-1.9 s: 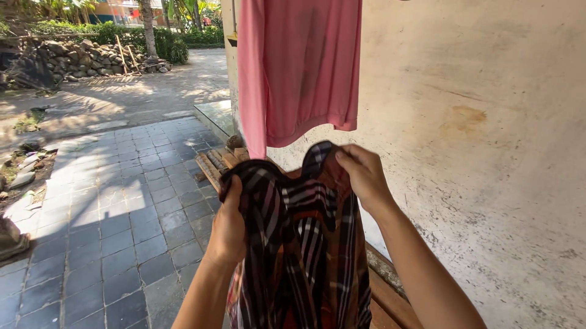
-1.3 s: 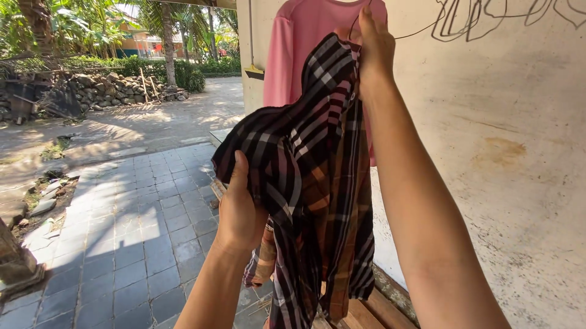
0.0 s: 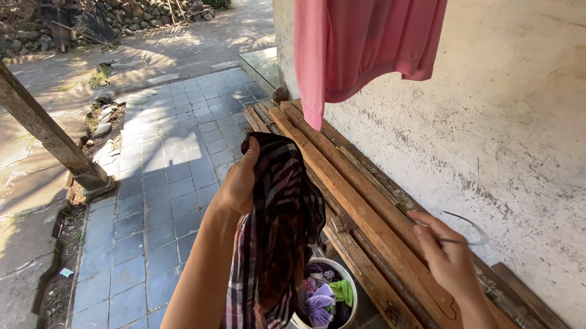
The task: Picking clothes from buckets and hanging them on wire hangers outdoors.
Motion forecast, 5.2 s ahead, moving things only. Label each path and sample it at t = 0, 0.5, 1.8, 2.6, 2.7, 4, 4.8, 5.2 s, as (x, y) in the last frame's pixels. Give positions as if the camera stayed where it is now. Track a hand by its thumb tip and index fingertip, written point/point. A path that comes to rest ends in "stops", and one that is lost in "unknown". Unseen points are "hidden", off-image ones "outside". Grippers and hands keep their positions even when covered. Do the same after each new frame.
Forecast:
brown plaid shirt: (277, 233) (263, 244) (301, 276) (254, 260) (253, 256) (277, 237) (315, 210) (314, 212)
wire hanger: (430, 236) (359, 218) (366, 199) (247, 193) (240, 189) (240, 135) (290, 92) (302, 97)
left hand: (251, 137)/(283, 149) (341, 249)/(344, 251) (299, 227)/(282, 228) (192, 226)/(178, 228) (187, 226)/(174, 228) (192, 186)/(180, 190) (267, 232)/(262, 223) (286, 224)/(280, 218)
right hand: (418, 229)/(409, 219) (344, 228)/(337, 225) (369, 235)/(355, 210) (340, 200)/(341, 192) (339, 194)/(342, 186) (345, 182)/(338, 178) (403, 179)/(393, 175) (402, 187)/(393, 189)

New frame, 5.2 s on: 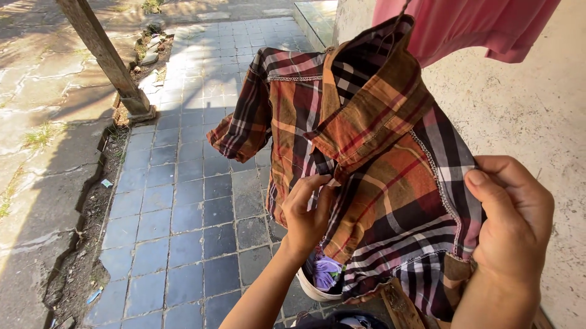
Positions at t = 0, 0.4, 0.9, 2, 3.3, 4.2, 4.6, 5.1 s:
brown plaid shirt: (366, 178) (368, 188) (376, 200) (392, 219) (386, 234) (438, 160) (491, 76) (484, 69)
wire hanger: (389, 50) (406, 56) (424, 74) (432, 99) (416, 124) (522, 61) outside hidden
left hand: (330, 184)/(327, 177) (328, 190)/(312, 175) (326, 201)/(323, 183) (338, 206)/(330, 206) (340, 194)/(333, 190) (446, 184)/(427, 139) (415, 174)/(403, 142) (384, 164)/(378, 152)
right hand: (476, 174)/(465, 173) (486, 200)/(477, 191) (500, 213)/(497, 201) (495, 219)/(489, 210) (470, 240)/(461, 230) (468, 184)/(462, 173) (547, 0)/outside unknown

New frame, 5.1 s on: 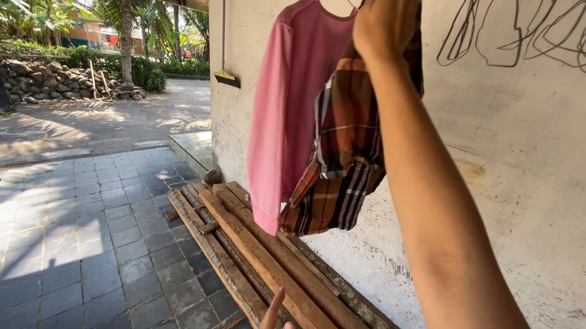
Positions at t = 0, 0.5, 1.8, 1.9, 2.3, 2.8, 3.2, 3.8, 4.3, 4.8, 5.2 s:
left hand: (286, 308)/(277, 290) outside outside outside outside outside outside outside outside outside outside

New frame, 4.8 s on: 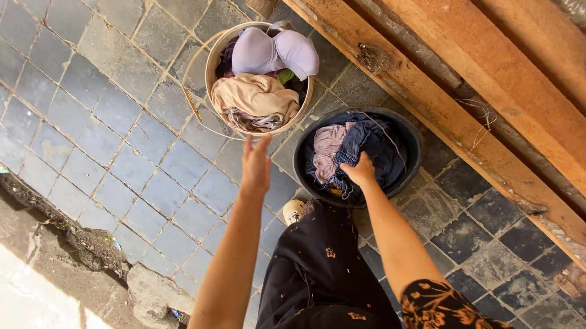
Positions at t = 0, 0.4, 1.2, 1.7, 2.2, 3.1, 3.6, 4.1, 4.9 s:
blue denim shorts: (371, 154) (365, 164) hidden hidden hidden hidden hidden hidden hidden
left hand: (268, 136)/(251, 134) (313, 188)/(302, 170) (407, 314)/(396, 274) unknown
right hand: (343, 165)/(360, 151) (346, 181)/(343, 180) unknown

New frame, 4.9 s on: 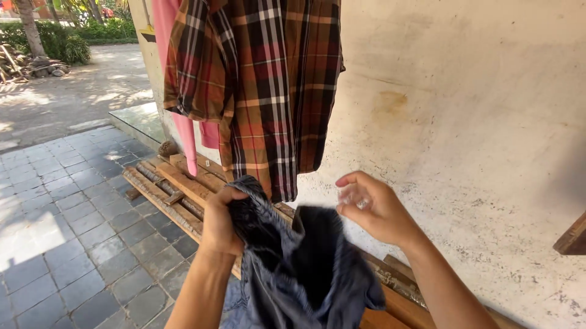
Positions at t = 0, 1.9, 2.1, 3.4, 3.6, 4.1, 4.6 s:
blue denim shorts: (302, 270) (264, 260) (265, 257) (260, 256) (262, 256) (282, 246) (272, 252)
wire hanger: hidden hidden hidden outside outside outside (292, 46)
left hand: (243, 193)/(257, 190) (250, 226)/(251, 206) (248, 227)/(251, 206) (243, 224)/(243, 211) (247, 226)/(245, 213) (265, 213)/(261, 202) (252, 211)/(248, 201)

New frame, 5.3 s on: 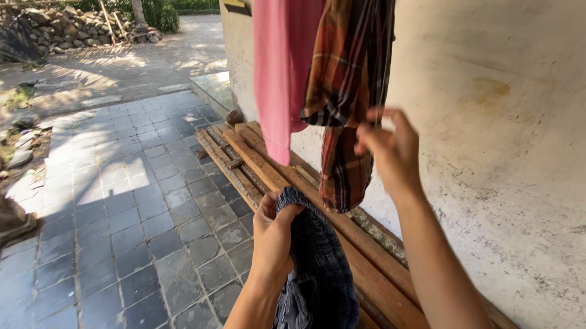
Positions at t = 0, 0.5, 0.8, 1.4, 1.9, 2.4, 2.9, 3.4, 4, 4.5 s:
blue denim shorts: (316, 265) (304, 280) (306, 292) (330, 300) (340, 286) (370, 286) (361, 303) (321, 303) (316, 303) (332, 308)
wire hanger: (371, 128) (417, 216) (346, 219) (366, 240) (371, 215) (425, 208) (416, 213) (320, 217) (277, 225) (320, 210)
left hand: (298, 203)/(291, 194) (284, 198)/(278, 193) (278, 198)/(272, 193) (263, 216)/(252, 211) (284, 250)/(284, 236) (245, 234)/(244, 231) (273, 229)/(266, 203) (252, 232)/(233, 238) (219, 229)/(211, 232) (260, 199)/(253, 189)
right hand: (361, 129)/(367, 114) (443, 228)/(435, 210) (378, 278)/(367, 264) (356, 245)/(351, 247) (365, 212)/(365, 213) (419, 204)/(426, 214) (417, 216)/(419, 221) (436, 217)/(401, 237) (443, 262)/(441, 267) (431, 306)/(397, 265)

